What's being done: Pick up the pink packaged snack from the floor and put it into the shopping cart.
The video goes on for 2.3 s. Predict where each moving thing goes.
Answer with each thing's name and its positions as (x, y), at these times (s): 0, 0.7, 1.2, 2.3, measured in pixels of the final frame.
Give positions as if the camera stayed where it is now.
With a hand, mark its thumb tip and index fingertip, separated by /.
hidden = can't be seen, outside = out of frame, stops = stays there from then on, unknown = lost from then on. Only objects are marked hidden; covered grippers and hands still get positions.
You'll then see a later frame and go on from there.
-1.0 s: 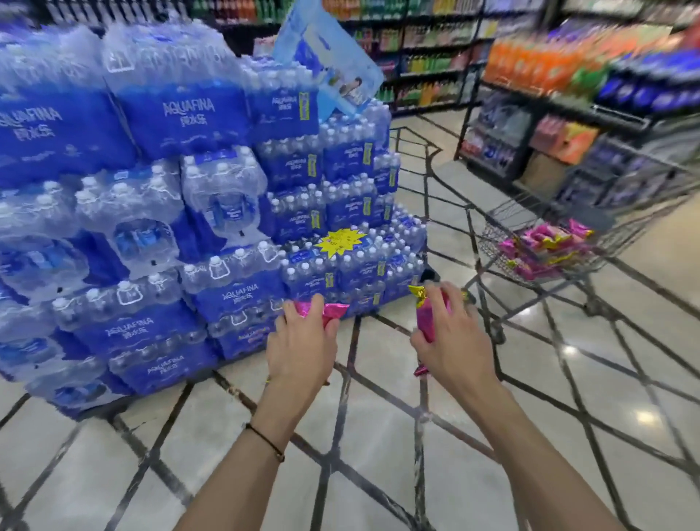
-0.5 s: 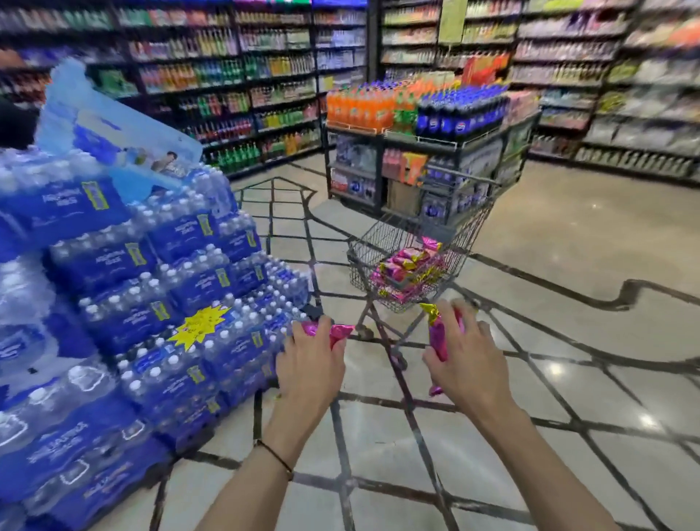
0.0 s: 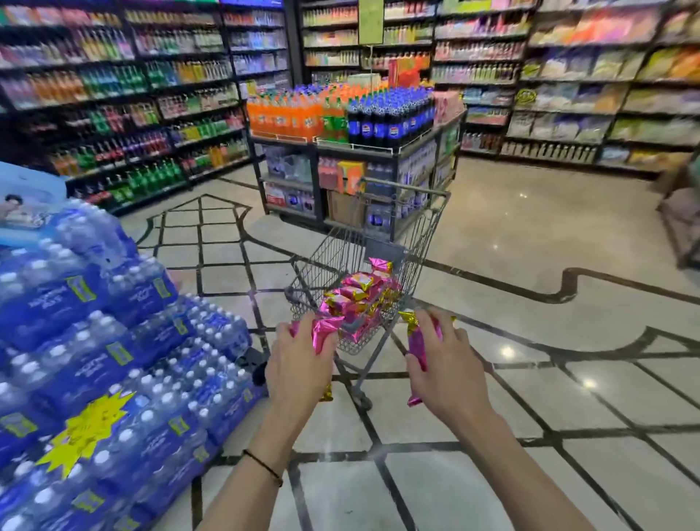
pink packaged snack: (319, 339) (368, 242) (357, 236) (345, 282)
pink packaged snack: (418, 350) (411, 240) (383, 225) (369, 270)
left hand: (333, 331)/(317, 316) (377, 238)/(366, 234) (362, 231)/(351, 231) (352, 278)/(337, 282)
right hand: (409, 356)/(416, 309) (405, 244)/(408, 222) (383, 232)/(376, 215) (372, 274)/(362, 267)

